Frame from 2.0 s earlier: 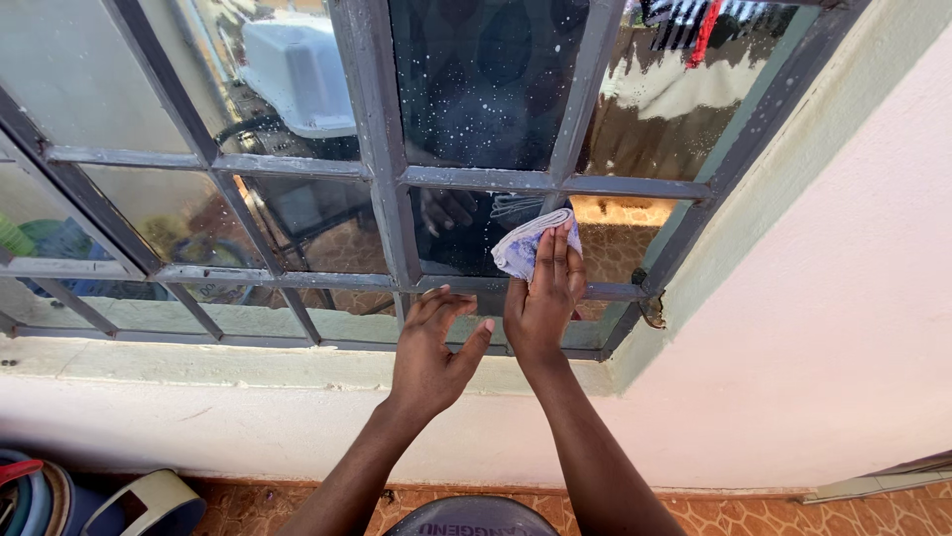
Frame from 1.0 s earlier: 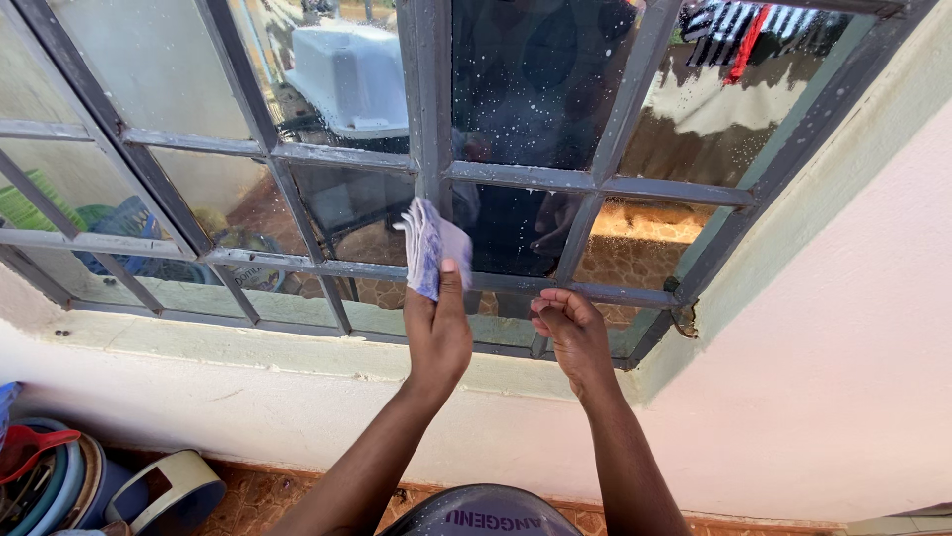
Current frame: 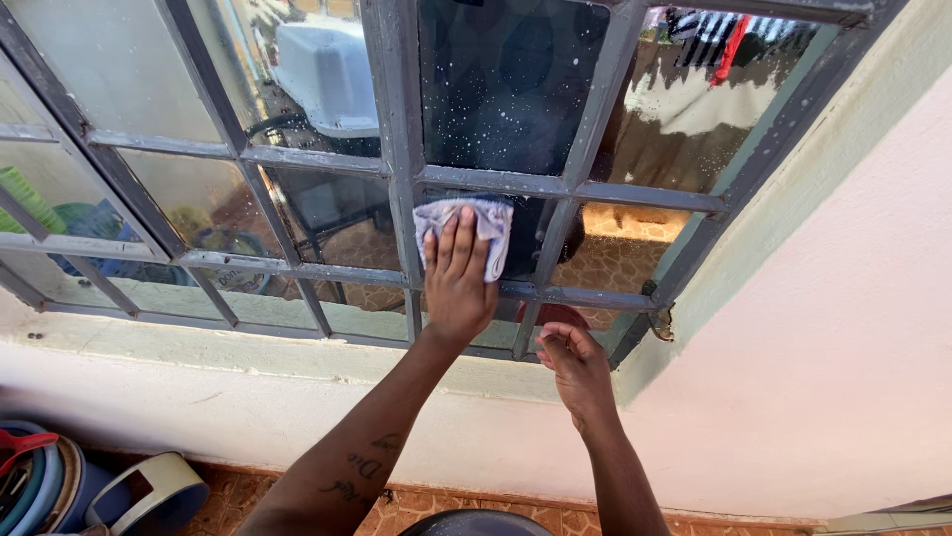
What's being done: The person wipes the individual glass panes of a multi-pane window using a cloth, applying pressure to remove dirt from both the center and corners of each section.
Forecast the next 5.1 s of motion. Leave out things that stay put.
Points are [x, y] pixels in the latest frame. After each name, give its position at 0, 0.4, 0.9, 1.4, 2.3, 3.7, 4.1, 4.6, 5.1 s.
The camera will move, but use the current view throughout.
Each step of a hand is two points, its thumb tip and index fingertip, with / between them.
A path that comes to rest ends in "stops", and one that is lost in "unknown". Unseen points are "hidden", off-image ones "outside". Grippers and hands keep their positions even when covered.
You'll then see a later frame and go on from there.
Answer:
folded white and purple cloth: [464, 237] [468, 259] [478, 266] [460, 279] [327, 233] [268, 230] [245, 208] [90, 190] [108, 161]
left hand: [491, 269]/[485, 225] [494, 286]/[491, 244] [501, 296]/[495, 253] [481, 305]/[473, 270] [364, 244]/[329, 208] [296, 250]/[280, 211] [273, 224]/[239, 188] [48, 199]/[100, 183] [151, 176]/[105, 138]
right hand: [545, 332]/[540, 326] [557, 339]/[551, 332] [570, 344]/[564, 337] [567, 342]/[558, 336] [440, 335]/[437, 332] [307, 295]/[314, 292] [301, 277]/[307, 278] [254, 268]/[262, 268] [210, 256]/[218, 254]

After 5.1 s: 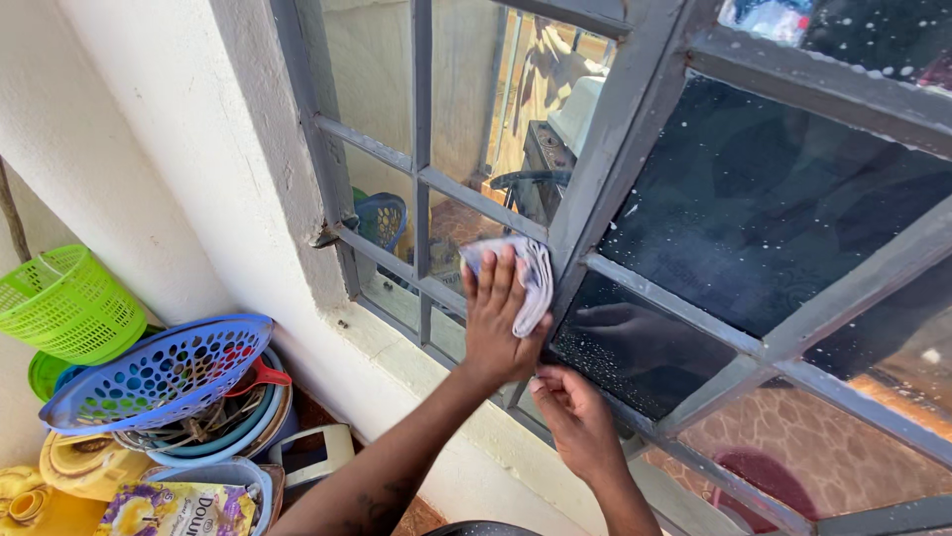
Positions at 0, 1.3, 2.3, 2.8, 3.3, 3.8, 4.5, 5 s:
folded white and purple cloth: [512, 280] [456, 270] [503, 305] [503, 322] [475, 325] [441, 294] [422, 259] [412, 276]
left hand: [543, 310]/[517, 256] [496, 295]/[467, 253] [530, 336]/[518, 288] [522, 351]/[511, 303] [489, 343]/[480, 313] [469, 303]/[447, 275] [452, 266]/[411, 240] [419, 275]/[402, 252]
right hand: [537, 387]/[535, 376] [518, 375]/[521, 366] [521, 380]/[520, 370] [529, 376]/[536, 353] [536, 384]/[543, 360] [527, 384]/[533, 365] [520, 383]/[524, 366] [511, 379]/[515, 364]

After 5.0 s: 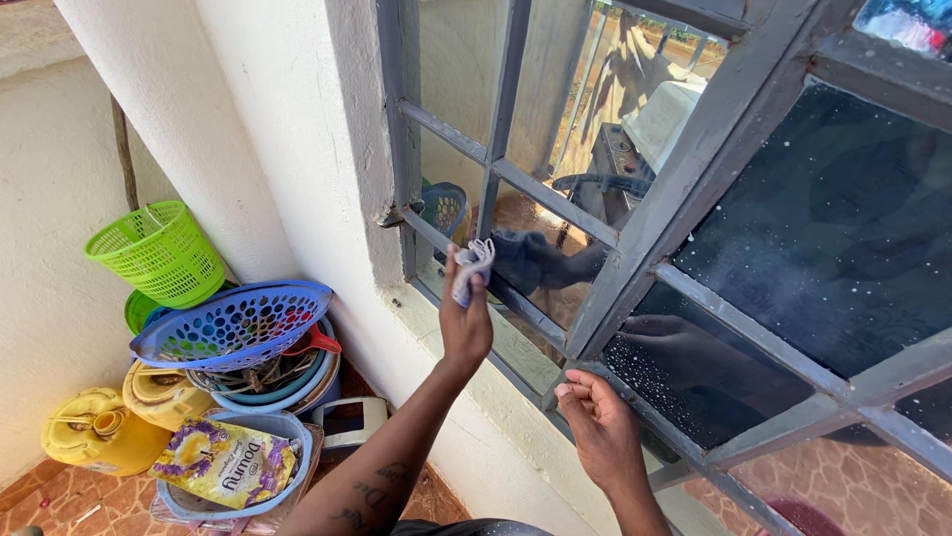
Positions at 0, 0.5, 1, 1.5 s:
folded white and purple cloth: [473, 270] [441, 185] [432, 157] [393, 121]
left hand: [481, 270]/[466, 245] [470, 203]/[442, 169] [456, 179]/[431, 139] [425, 137]/[394, 111]
right hand: [560, 388]/[564, 374] [523, 363]/[529, 352] [486, 331]/[496, 328] [477, 332]/[487, 329]

